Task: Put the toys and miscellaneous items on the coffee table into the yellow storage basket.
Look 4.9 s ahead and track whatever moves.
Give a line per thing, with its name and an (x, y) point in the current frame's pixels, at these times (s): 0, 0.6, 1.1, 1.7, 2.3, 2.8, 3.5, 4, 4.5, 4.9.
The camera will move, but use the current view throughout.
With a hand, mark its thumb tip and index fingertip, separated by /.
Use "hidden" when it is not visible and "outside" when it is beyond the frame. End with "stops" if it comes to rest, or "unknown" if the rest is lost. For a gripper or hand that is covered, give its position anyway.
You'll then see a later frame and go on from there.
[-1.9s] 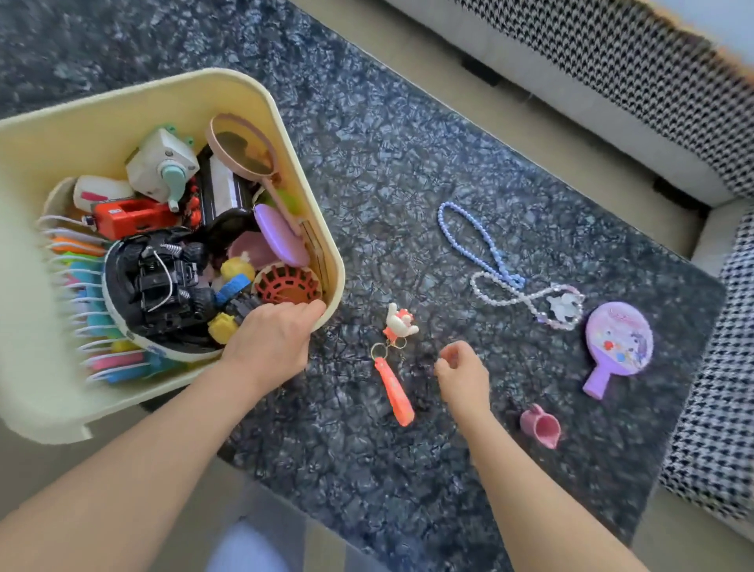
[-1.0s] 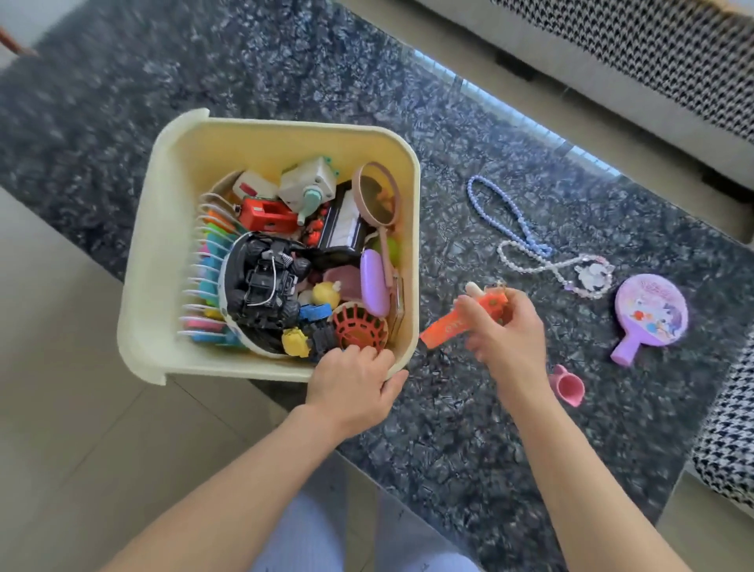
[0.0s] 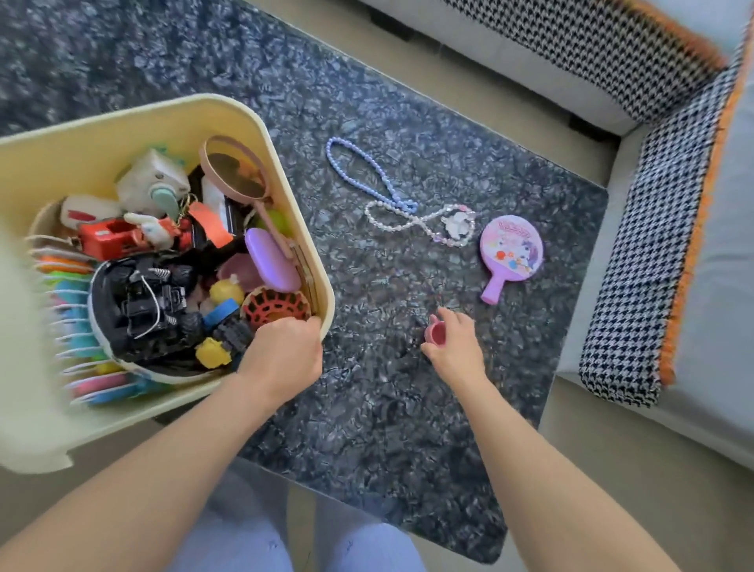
yellow storage basket of assorted toys: (147, 271) (151, 272) (140, 273) (139, 272) (142, 276) (135, 272) (135, 270) (137, 264) (142, 260) (126, 268)
small pink toy cup: (436, 333) (235, 220) (89, 189) stops
blue and white bead necklaces: (403, 206) (403, 206) (403, 206) (401, 211) (400, 221) outside (136, 226) stops
purple unicorn paddle toy: (510, 250) (510, 250) (510, 250) (510, 250) (510, 250) (510, 250) (510, 250) (510, 250) (491, 258) (431, 219)
left hand: (314, 336)/(309, 336) (308, 364)/(306, 354) (314, 331)/(317, 325) (310, 382)/(314, 356) (314, 328)/(316, 320) (303, 325)/(312, 314) (312, 316)/(311, 309) (316, 310)/(313, 307) (319, 307)/(314, 304) (330, 317)/(315, 309)
right hand: (425, 342)/(437, 312) (207, 220)/(208, 185) (396, 229)/(388, 216) (405, 247)/(392, 216) (399, 182)/(390, 167) outside (257, 178)/(241, 143) (455, 272)/(457, 256) (463, 300)/(453, 293) (389, 319)/(386, 303)

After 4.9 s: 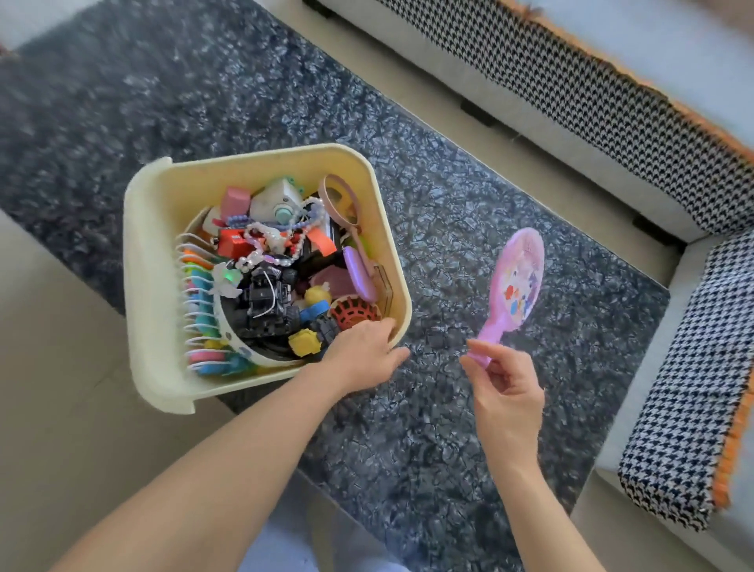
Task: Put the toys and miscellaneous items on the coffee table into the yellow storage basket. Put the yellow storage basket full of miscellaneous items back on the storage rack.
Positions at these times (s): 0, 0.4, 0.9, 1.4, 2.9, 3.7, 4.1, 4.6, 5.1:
yellow storage basket of assorted toys: (262, 271) (252, 270) (237, 268) (246, 269) (242, 350) (218, 387) outside hidden hidden
bunny keychain with orange strap: (303, 239) (312, 242) (325, 245) (321, 241) (279, 279) (294, 317) (346, 511) outside hidden
small pink toy cup: (236, 203) (235, 204) (234, 205) (239, 205) hidden (167, 338) (200, 425) outside hidden
blue and white bead necklaces: (266, 242) (254, 250) (229, 222) hidden (263, 352) (252, 378) (250, 544) outside hidden
purple unicorn paddle toy: (516, 283) (164, 252) (117, 191) (110, 188) (68, 321) (30, 318) outside hidden hidden
left hand: (405, 346)/(390, 337) (198, 326)/(216, 297) (101, 308)/(126, 287) (115, 296)/(150, 301) (143, 334)/(173, 291) (118, 299)/(101, 311) (161, 401)/(134, 406) outside unknown
right hand: (463, 358)/(468, 342) (283, 343)/(269, 324) (187, 245)/(205, 235) (119, 345)/(150, 323) (352, 428)/(361, 399) (331, 486)/(318, 528) outside unknown

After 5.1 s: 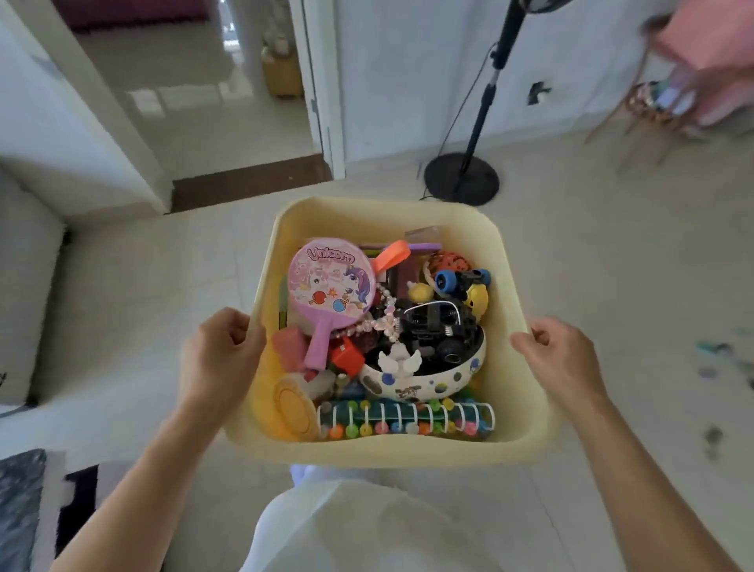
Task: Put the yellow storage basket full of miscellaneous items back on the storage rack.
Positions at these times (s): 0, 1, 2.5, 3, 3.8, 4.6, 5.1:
yellow storage basket of assorted toys: (389, 336) (688, 162) outside outside outside outside outside
bunny keychain with orange strap: (388, 257) (713, 127) outside outside outside outside outside
small pink toy cup: (290, 348) (630, 137) outside outside outside outside outside
blue and white bead necklaces: (383, 326) (687, 155) outside outside outside outside outside
purple unicorn paddle toy: (331, 287) (667, 126) outside outside outside outside outside
left hand: (261, 317)/(261, 332) (617, 121)/(614, 125) outside outside outside outside outside
right hand: (515, 336)/(533, 352) outside outside outside outside outside outside

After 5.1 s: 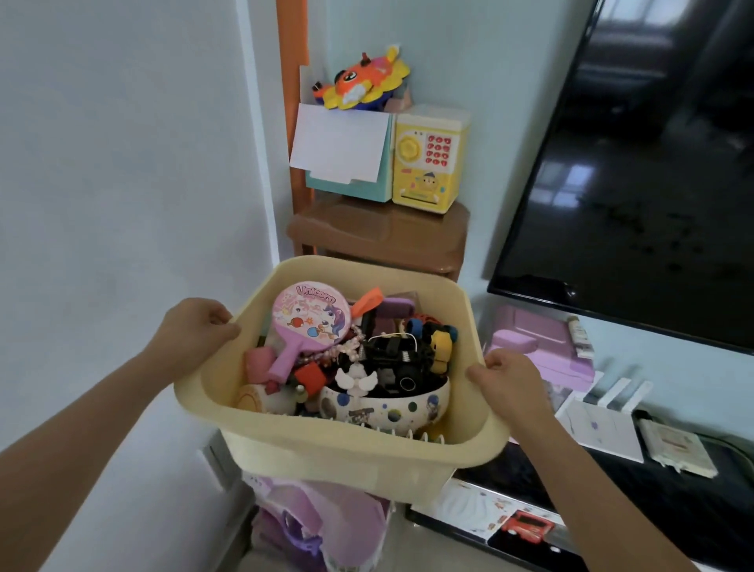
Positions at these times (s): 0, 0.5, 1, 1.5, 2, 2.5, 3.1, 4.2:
yellow storage basket of assorted toys: (348, 372) (331, 342) (351, 318) (336, 320) (358, 299) (355, 297) (355, 298) (363, 279)
bunny keychain with orange strap: (365, 303) (350, 276) (352, 257) hidden hidden hidden hidden hidden
small pink toy cup: (259, 363) (252, 322) (275, 299) hidden hidden hidden hidden hidden
blue and white bead necklaces: (348, 350) (329, 318) (342, 290) (336, 284) (350, 264) (348, 261) (347, 260) hidden
purple unicorn paddle toy: (310, 320) (300, 287) (311, 265) (313, 257) hidden hidden hidden hidden
left hand: (238, 325)/(239, 329) (235, 289)/(235, 293) (284, 258)/(283, 249) (320, 338)/(313, 294) (345, 276)/(325, 257) (328, 239)/(326, 231) (306, 240)/(311, 232) (312, 254)/(292, 240)
right hand: (470, 367)/(476, 375) (442, 341)/(447, 352) (445, 302)/(452, 307) (366, 316)/(387, 291) (370, 295)/(398, 238) (365, 278)/(390, 258) (410, 259)/(416, 251) (411, 241)/(419, 239)

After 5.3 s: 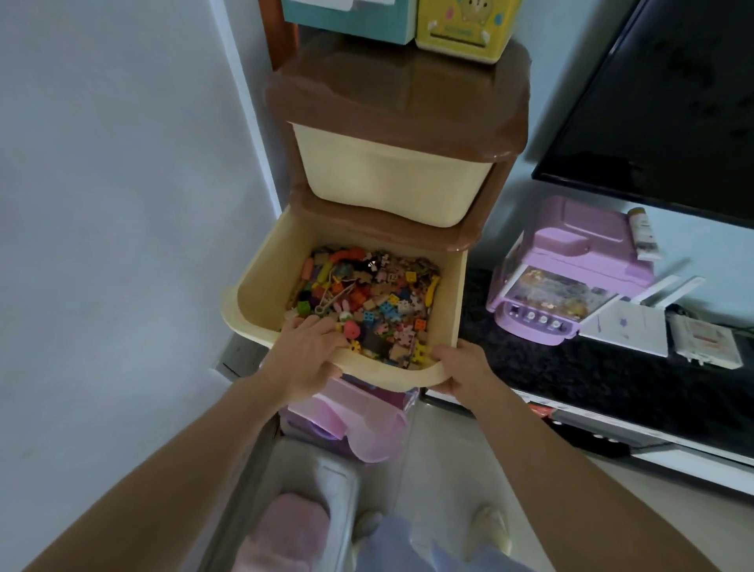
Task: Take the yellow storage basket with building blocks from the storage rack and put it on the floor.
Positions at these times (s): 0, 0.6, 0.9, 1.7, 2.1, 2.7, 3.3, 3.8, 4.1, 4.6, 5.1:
yellow storage basket of building blocks: (351, 301) (360, 338) (451, 399) outside outside hidden hidden hidden hidden hidden hidden
left hand: (343, 360)/(352, 339) (262, 313)/(248, 298) (335, 343)/(331, 350) outside outside unknown
right hand: (428, 355)/(430, 345) (451, 419)/(447, 400) (555, 524)/(542, 502) outside unknown

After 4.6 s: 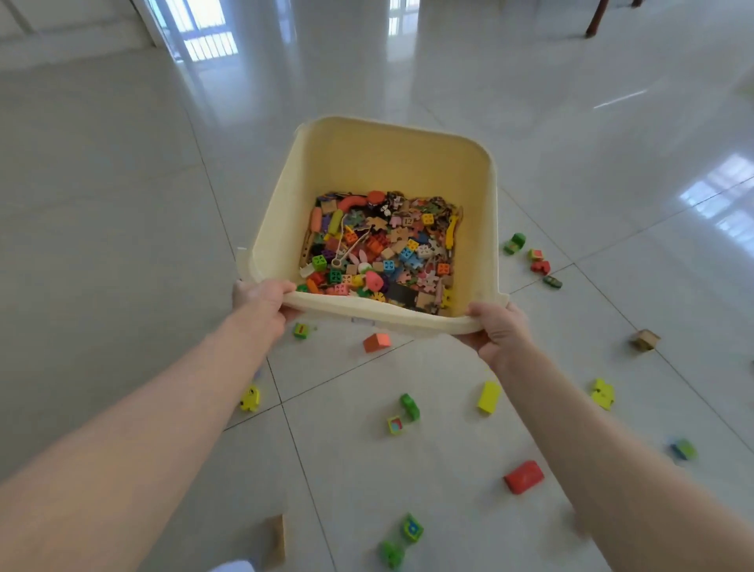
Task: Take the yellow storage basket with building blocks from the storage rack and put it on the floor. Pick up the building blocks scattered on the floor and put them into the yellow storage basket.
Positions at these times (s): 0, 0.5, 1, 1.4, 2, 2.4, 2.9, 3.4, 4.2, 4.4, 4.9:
yellow storage basket of building blocks: (377, 226) (375, 233) (370, 255) stops
yellow cube block with blue and red face: (396, 425) (396, 425) (396, 425) (396, 425) (355, 403) (380, 474) (369, 475) (358, 475) hidden hidden hidden
green puzzle-shaped block: (410, 407) (410, 407) (410, 407) (410, 407) (410, 407) (413, 428) (450, 500) (384, 546) hidden hidden hidden
green cube block with blue letter: (411, 528) (411, 528) (411, 528) (411, 528) (411, 528) (411, 528) (411, 517) (361, 452) hidden hidden hidden
left hand: (298, 290)/(270, 279) (312, 287)/(294, 277) (314, 290)/(312, 291) (394, 424)/(393, 397) (352, 404)/(362, 390) (393, 485)/(401, 478) (417, 523)/(412, 499) (367, 438)/(362, 458) (388, 336)/(383, 321) (394, 467)/(404, 451) (380, 537)/(391, 536)
right hand: (460, 313)/(473, 302) (425, 309)/(437, 298) (427, 296)/(423, 306) (405, 372)/(409, 355) (390, 396)/(405, 375) (412, 429)/(399, 422) (418, 475)/(430, 484) outside (431, 297)/(419, 304) (433, 392)/(426, 399) (408, 527)/(414, 532)

